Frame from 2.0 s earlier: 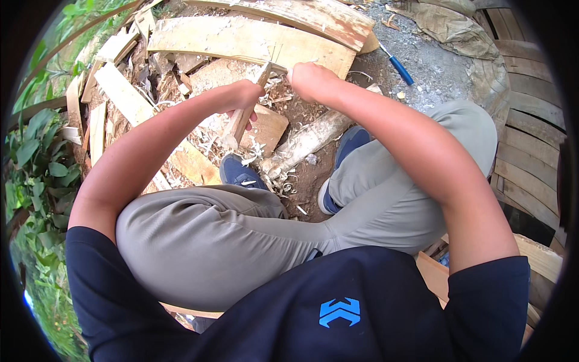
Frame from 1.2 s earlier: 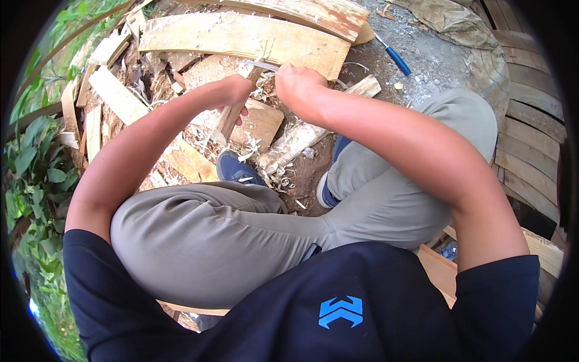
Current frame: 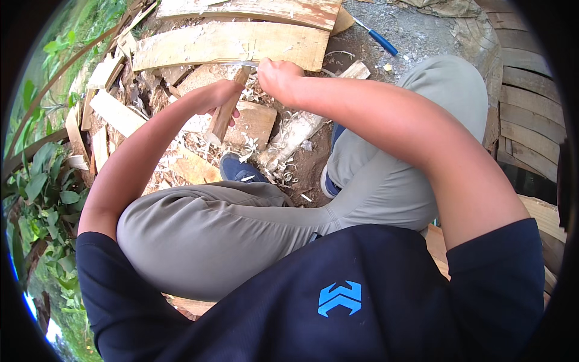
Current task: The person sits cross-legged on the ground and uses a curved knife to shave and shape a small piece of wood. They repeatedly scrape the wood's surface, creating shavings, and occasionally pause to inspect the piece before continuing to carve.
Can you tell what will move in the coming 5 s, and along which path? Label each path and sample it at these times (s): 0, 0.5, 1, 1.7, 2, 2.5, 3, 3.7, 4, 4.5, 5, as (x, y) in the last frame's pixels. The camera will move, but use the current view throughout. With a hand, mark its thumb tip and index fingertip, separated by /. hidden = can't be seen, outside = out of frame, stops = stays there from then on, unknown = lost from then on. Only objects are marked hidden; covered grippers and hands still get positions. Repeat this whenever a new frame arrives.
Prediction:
small tapered piece of wood: (227, 106) (231, 106) (231, 108) (233, 110) (234, 110) (229, 111) (227, 110) (237, 111) (238, 111) (230, 101) (239, 53)
curved carving knife: (254, 65) (261, 62) (261, 70) (249, 61) (259, 65) (255, 69) (247, 65) (267, 64) (260, 66) (262, 58) outside
left hand: (242, 87)/(236, 99) (244, 89)/(238, 100) (245, 92)/(236, 102) (247, 90)/(241, 101) (247, 91)/(241, 102) (242, 92)/(235, 104) (240, 91)/(236, 103) (248, 92)/(242, 101) (251, 92)/(245, 102) (242, 81)/(236, 92) (252, 49)/(250, 45)
right hand: (282, 91)/(273, 74) (283, 75)/(280, 72) (285, 92)/(282, 87) (275, 74)/(271, 71) (288, 78)/(286, 78) (277, 87)/(274, 80) (265, 76)/(267, 74) (290, 81)/(286, 73) (280, 84)/(279, 76) (277, 63)/(279, 60) (276, 10)/outside

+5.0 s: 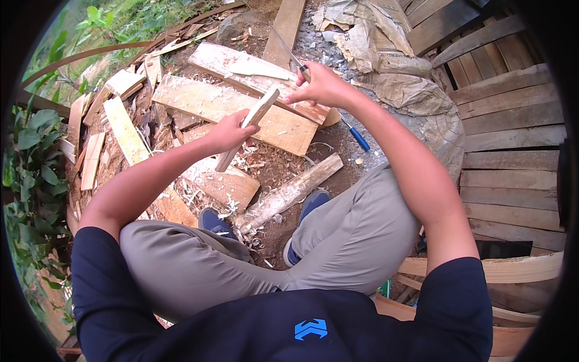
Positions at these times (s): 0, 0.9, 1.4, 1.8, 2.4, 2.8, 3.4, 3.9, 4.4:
small tapered piece of wood: (247, 128) (246, 136) (244, 135) (244, 135) (247, 138) (249, 137) (246, 140) (237, 153) (233, 159)
curved carving knife: (298, 62) (299, 63) (298, 65) (299, 66) (287, 74) (285, 80) (289, 85) (281, 116) (279, 132)
left hand: (258, 128)/(256, 124) (258, 136)/(255, 134) (255, 134)/(253, 131) (255, 133)/(252, 132) (261, 133)/(255, 139) (262, 131)/(261, 129) (259, 140)/(256, 132) (251, 145)/(246, 152) (251, 158)/(242, 164)
right hand: (286, 104)/(302, 83) (293, 86)/(303, 80) (296, 93)/(301, 82) (299, 97)/(305, 83) (274, 104)/(292, 90) (279, 103)/(290, 97) (281, 106)/(291, 103) (287, 120)/(296, 117) (285, 134)/(299, 137)

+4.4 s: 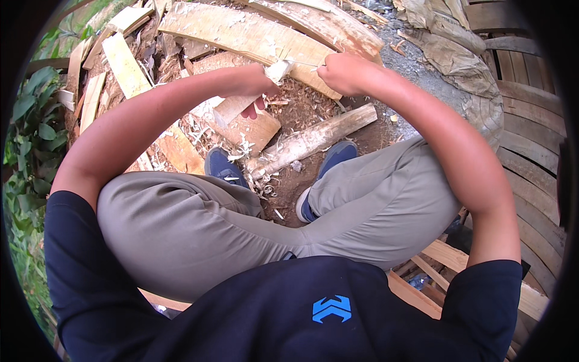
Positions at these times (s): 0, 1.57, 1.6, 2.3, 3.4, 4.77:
small tapered piece of wood: (252, 92) (241, 100) (242, 100) (246, 98) (243, 100) (235, 90)
curved carving knife: (314, 66) (296, 76) (297, 77) (293, 70) (298, 74) (339, 39)
left hand: (275, 92)/(262, 99) (264, 95)/(250, 102) (264, 95)/(250, 102) (266, 97)/(251, 101) (261, 96)/(249, 99) (247, 95)/(235, 92)
right hand: (322, 69)/(337, 76) (304, 81)/(318, 89) (304, 81)/(318, 91) (307, 83)/(308, 84) (303, 78)/(313, 84) (349, 52)/(351, 53)

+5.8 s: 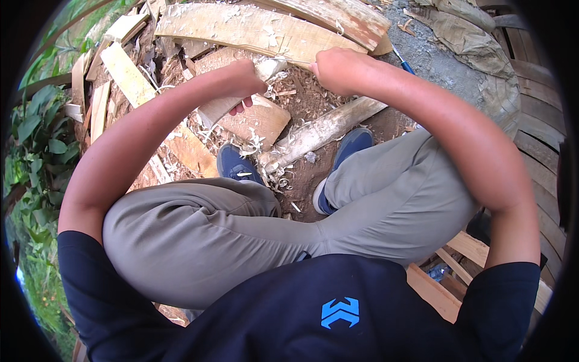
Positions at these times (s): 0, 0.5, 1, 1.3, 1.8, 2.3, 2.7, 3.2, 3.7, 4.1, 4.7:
curved carving knife: (308, 64) (307, 65) (304, 65) (298, 57) (303, 67) (301, 62) (301, 67) (295, 62) (304, 57) (301, 67) (293, 62)
left hand: (262, 88)/(250, 94) (268, 88)/(255, 92) (265, 88)/(255, 91) (270, 85)/(259, 87) (270, 87)/(259, 91) stops
right hand: (313, 67)/(330, 73) (314, 70)/(330, 75) (325, 82)/(324, 84) (317, 78)/(315, 76) (325, 85)/(324, 86) (318, 79)/(319, 79) (328, 87)/(325, 86) (312, 81)/(311, 79) (323, 70)/(324, 70) (326, 89)/(325, 90) (308, 82)/(310, 81)

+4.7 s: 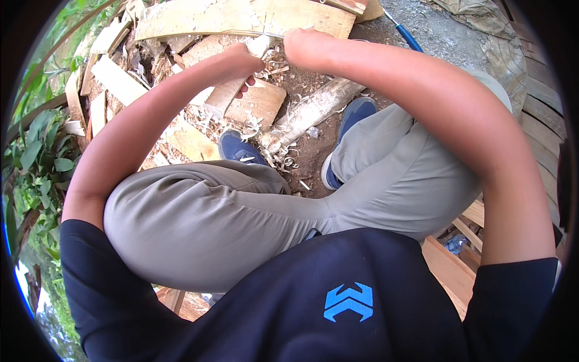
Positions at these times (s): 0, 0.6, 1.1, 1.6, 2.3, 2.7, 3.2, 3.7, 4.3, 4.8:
small tapered piece of wood: (236, 77) (236, 78) (243, 84) (236, 80) (239, 79) (237, 66) (240, 69) (240, 69) (241, 66) (251, 101)
curved carving knife: (280, 38) (289, 40) (285, 38) (287, 34) (288, 36) (303, 2) (302, 29) (292, 35) (296, 33) (332, 75)
left hand: (262, 67)/(251, 75) (260, 67)/(249, 76) (261, 72)/(252, 80) (253, 70)/(243, 75) (254, 69)/(245, 71) (251, 62)/(240, 67) (255, 62)/(245, 65) (249, 61)/(243, 64) (249, 59)/(244, 60) (258, 102)/(250, 103)
right hand: (299, 56)/(301, 55) (316, 57)/(315, 56) (305, 50)/(308, 50) (314, 39)/(317, 41) (299, 45)/(310, 41) (314, 3)/outside (313, 32)/(331, 31) (322, 54)/(321, 36) (321, 40)/(325, 40) (359, 84)/(351, 77)

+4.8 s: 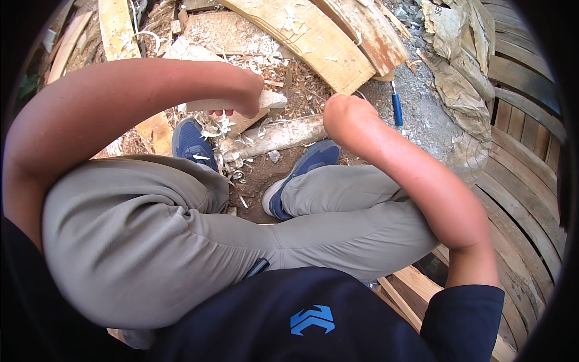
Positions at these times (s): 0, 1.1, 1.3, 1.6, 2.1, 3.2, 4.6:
small tapered piece of wood: (235, 101) (167, 107) (164, 122) (182, 133) (184, 132) (196, 142) (196, 136)
curved carving knife: (324, 112) (279, 63) (262, 78) (243, 105) (252, 98) (240, 103) (231, 103)
left hand: (243, 106)/(232, 103) (180, 116)/(171, 112) (183, 125)/(173, 118) (196, 132)/(183, 119) (205, 136)/(182, 121) (210, 136)/(206, 130) (211, 128)/(209, 125)
right hand: (345, 132)/(339, 121) (312, 79)/(309, 79) (268, 88)/(286, 87) (249, 116)/(266, 112) (259, 110)/(272, 106) (264, 119)/(264, 113) (246, 129)/(250, 115)

